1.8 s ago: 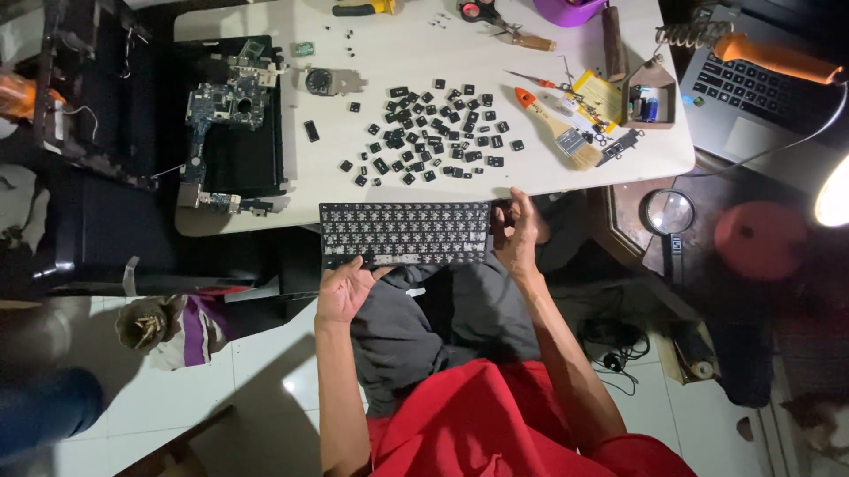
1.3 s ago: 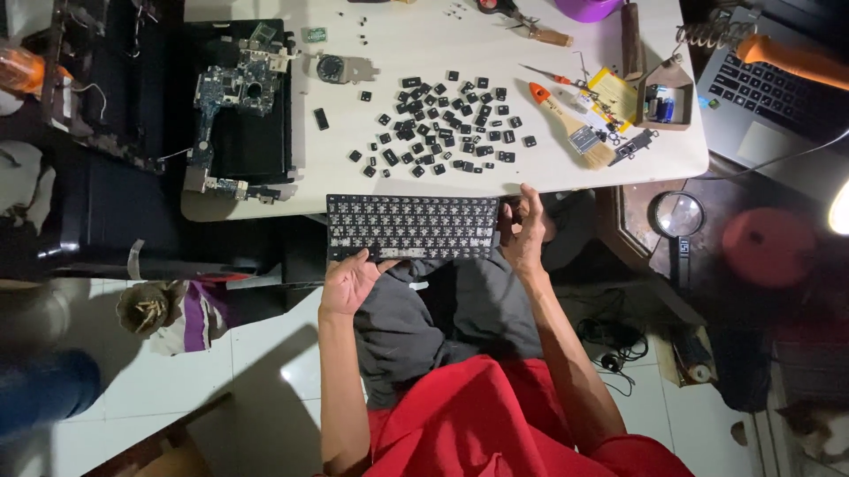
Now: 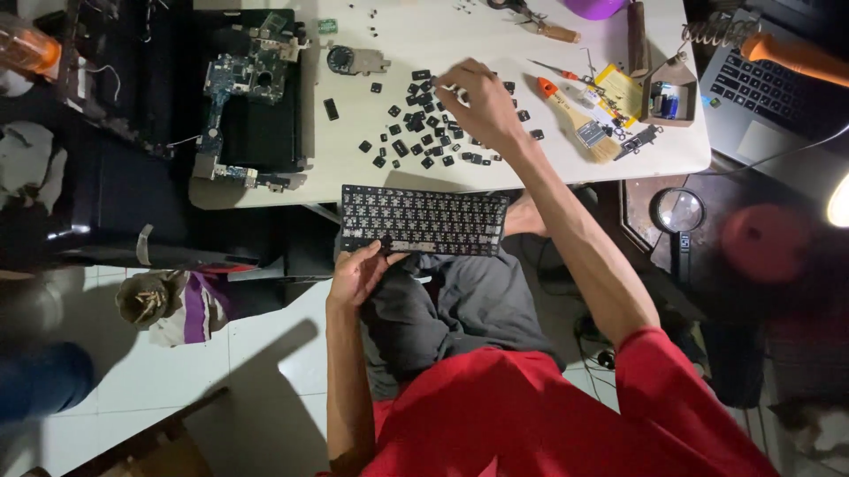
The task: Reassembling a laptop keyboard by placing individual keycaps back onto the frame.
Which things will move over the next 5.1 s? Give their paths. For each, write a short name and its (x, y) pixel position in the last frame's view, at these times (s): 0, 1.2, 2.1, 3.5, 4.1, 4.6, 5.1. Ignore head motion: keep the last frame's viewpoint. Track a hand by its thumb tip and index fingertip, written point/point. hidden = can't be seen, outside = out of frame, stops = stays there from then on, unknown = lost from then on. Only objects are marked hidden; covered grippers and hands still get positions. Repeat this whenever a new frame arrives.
black laptop keyboard frame: (423, 221) (420, 228) (423, 227) (533, 249) (559, 253) (561, 249) (578, 246)
black keycap: hidden (488, 128) (447, 193) (546, 221) (564, 217) (569, 202) (588, 191)
left hand: (374, 247)/(384, 235) (371, 244)/(369, 253) (389, 237)/(387, 225) (524, 223)/(517, 220) (545, 229)/(545, 223) (553, 226)/(547, 231) (564, 222)/(559, 219)
right hand: (442, 91)/(438, 86) (494, 123)/(493, 114) (445, 199)/(450, 193) (542, 228)/(554, 229) (565, 221)/(578, 220) (571, 210)/(581, 207) (587, 203)/(598, 191)

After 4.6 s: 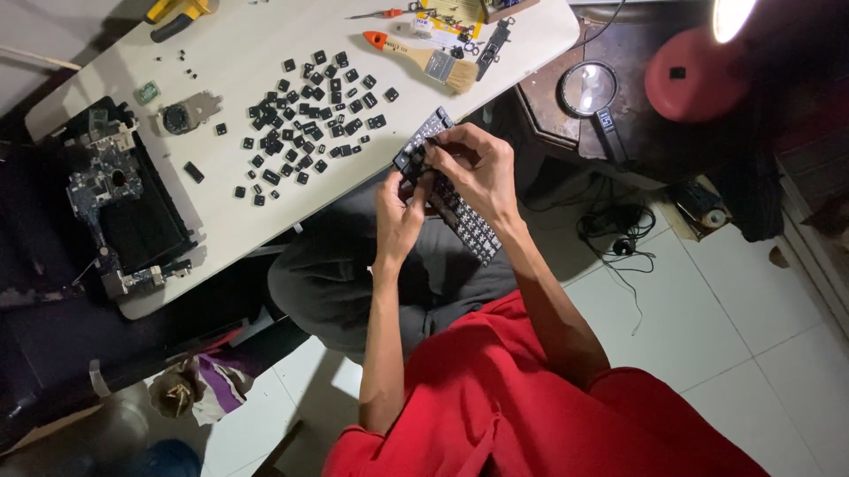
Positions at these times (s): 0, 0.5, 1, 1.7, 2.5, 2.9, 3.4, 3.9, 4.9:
black laptop keyboard frame: (446, 193) (457, 182) (466, 177) (470, 179) (471, 178) (474, 180) (464, 170) (459, 171) (475, 158)
black keycap: (424, 146) (428, 128) (444, 113) (447, 114) (447, 114) (454, 115) (437, 114) (432, 114) (408, 145)
left hand: (428, 174)/(430, 180) (435, 165)/(433, 163) (443, 157)/(438, 144) (442, 159)/(438, 144) (444, 155)/(442, 152) (446, 153)/(441, 155) (440, 148)/(439, 144) (439, 151)/(435, 134) (417, 172)/(425, 155)
right hand: (429, 153)/(439, 143) (436, 139)/(436, 123) (449, 124)/(456, 110) (451, 121)/(457, 113) (458, 130)/(459, 115) (463, 128)/(464, 117) (445, 130)/(449, 117) (442, 130)/(445, 115) (426, 147)/(424, 141)

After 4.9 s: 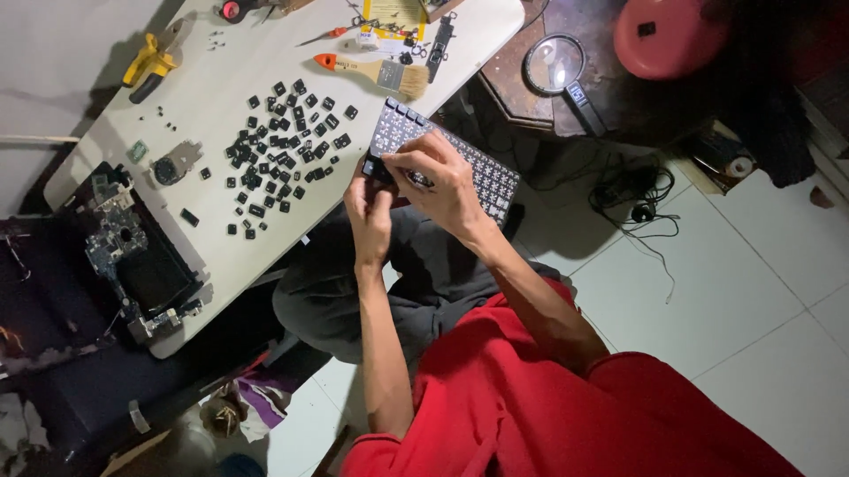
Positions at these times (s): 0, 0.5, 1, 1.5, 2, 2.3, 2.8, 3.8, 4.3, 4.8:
black laptop keyboard frame: (443, 162) (440, 171) (437, 169) (432, 171) (432, 174) (424, 172) (397, 182) (409, 266) (447, 293) (443, 292)
black keycap: (374, 164) (371, 166) (369, 172) (368, 177) (363, 181) (347, 188) (331, 195) hidden hidden hidden
left hand: (392, 187)/(397, 168) (369, 172)/(373, 167) (366, 183)/(376, 167) (366, 187)/(383, 180) (360, 192)/(373, 181) (340, 199)/(355, 188) (328, 205)/(342, 199) (369, 208)/(382, 219) (413, 242)/(423, 241) (407, 243)/(413, 266)
right hand: (390, 164)/(385, 159) (382, 179)/(377, 177) (381, 181)/(379, 174) (378, 189)/(377, 176) (375, 194)/(376, 177) (391, 179)/(391, 162) (415, 162)/(418, 144) (378, 220)/(374, 199) (415, 250)/(411, 234) (413, 251)/(405, 232)

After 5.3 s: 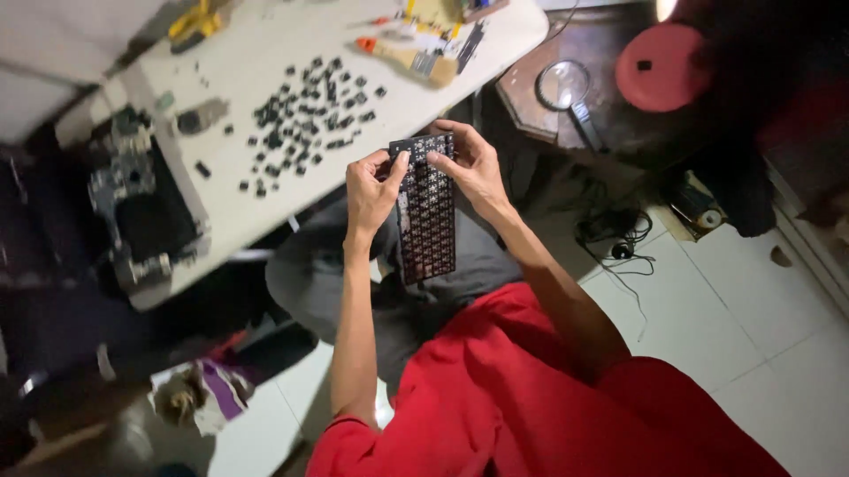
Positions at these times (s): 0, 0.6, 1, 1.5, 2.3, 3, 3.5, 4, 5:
black laptop keyboard frame: (424, 208) (423, 134) (447, 124) (454, 122) (459, 117) stops
left hand: (403, 149)/(391, 189) (427, 61)/(407, 88) (454, 47)/(427, 75) (453, 48)/(438, 72) (442, 38)/(449, 52) (436, 37)/(443, 43) (434, 34)/(442, 43) (423, 33)/(428, 64) (451, 50)/(453, 56)
right hand: (424, 159)/(435, 124) (426, 72)/(438, 59) (455, 66)/(467, 58) (452, 58)/(465, 52) (455, 56)/(469, 50) (450, 53)/(471, 32) (449, 53)/(469, 33) (454, 54)/(468, 31) (463, 55)/(471, 37)

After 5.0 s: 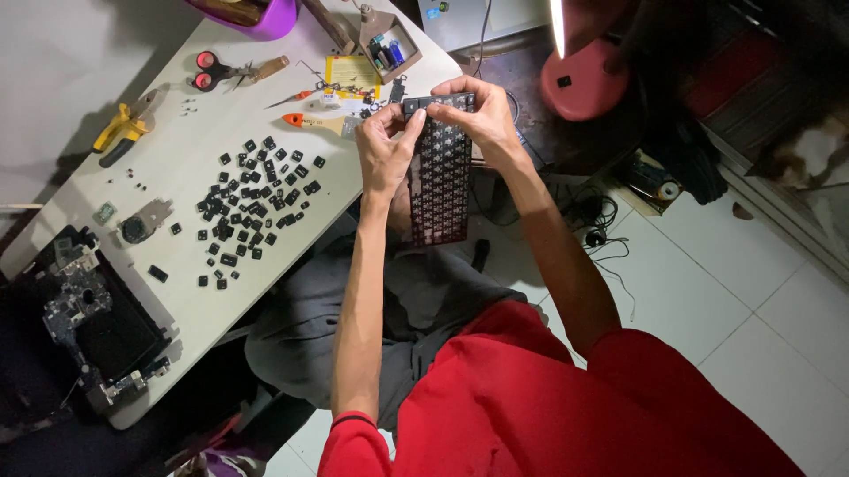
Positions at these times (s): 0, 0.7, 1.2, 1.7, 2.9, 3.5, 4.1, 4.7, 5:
left hand: (422, 115)/(424, 119) (427, 118)/(427, 123) (425, 123)/(424, 129) (424, 125)/(423, 131) (416, 120)/(415, 134) (411, 122)/(413, 113) (381, 138)/(382, 124) (400, 137)/(398, 121) (401, 136)/(402, 126)
right hand: (432, 115)/(437, 97) (438, 111)/(437, 106) (435, 111)/(435, 105) (433, 116)/(432, 110) (437, 113)/(437, 94) (428, 114)/(444, 83) (404, 142)/(411, 83) (411, 146)/(413, 114) (416, 148)/(417, 115)

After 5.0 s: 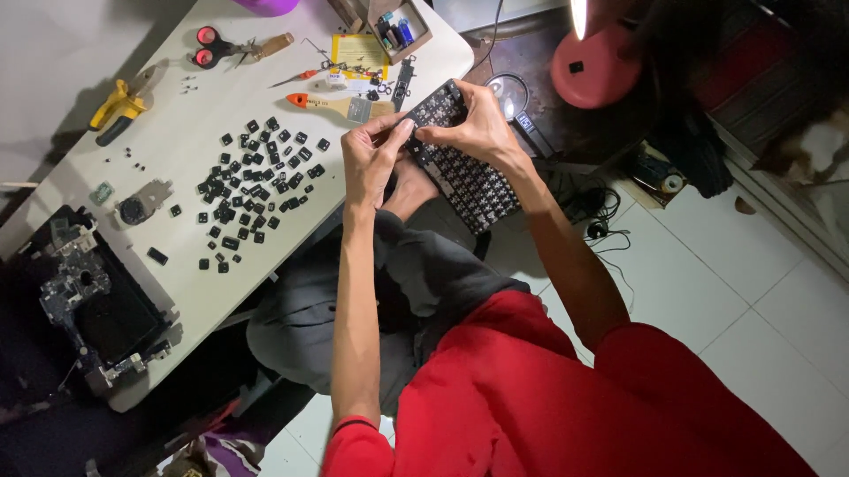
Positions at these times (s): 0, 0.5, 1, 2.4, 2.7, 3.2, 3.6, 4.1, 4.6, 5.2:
black laptop keyboard frame: (462, 159) (462, 160) (458, 160) (422, 214) (419, 227) (412, 232) (358, 229) (311, 238) (321, 246) (313, 250)
left hand: (408, 125)/(409, 114) (411, 126)/(412, 114) (411, 126)/(410, 117) (413, 203)/(406, 180) (407, 207)/(404, 180) (409, 212)/(410, 181) (345, 230)/(370, 211) (397, 211)/(399, 205) (391, 234)/(395, 209) (392, 228)/(391, 212)
right hand: (423, 137)/(425, 102) (427, 136)/(432, 117) (425, 137)/(426, 117) (384, 170)/(393, 113) (388, 175)/(385, 150) (398, 169)/(392, 146) (412, 155)/(413, 130) (387, 174)/(392, 155) stops

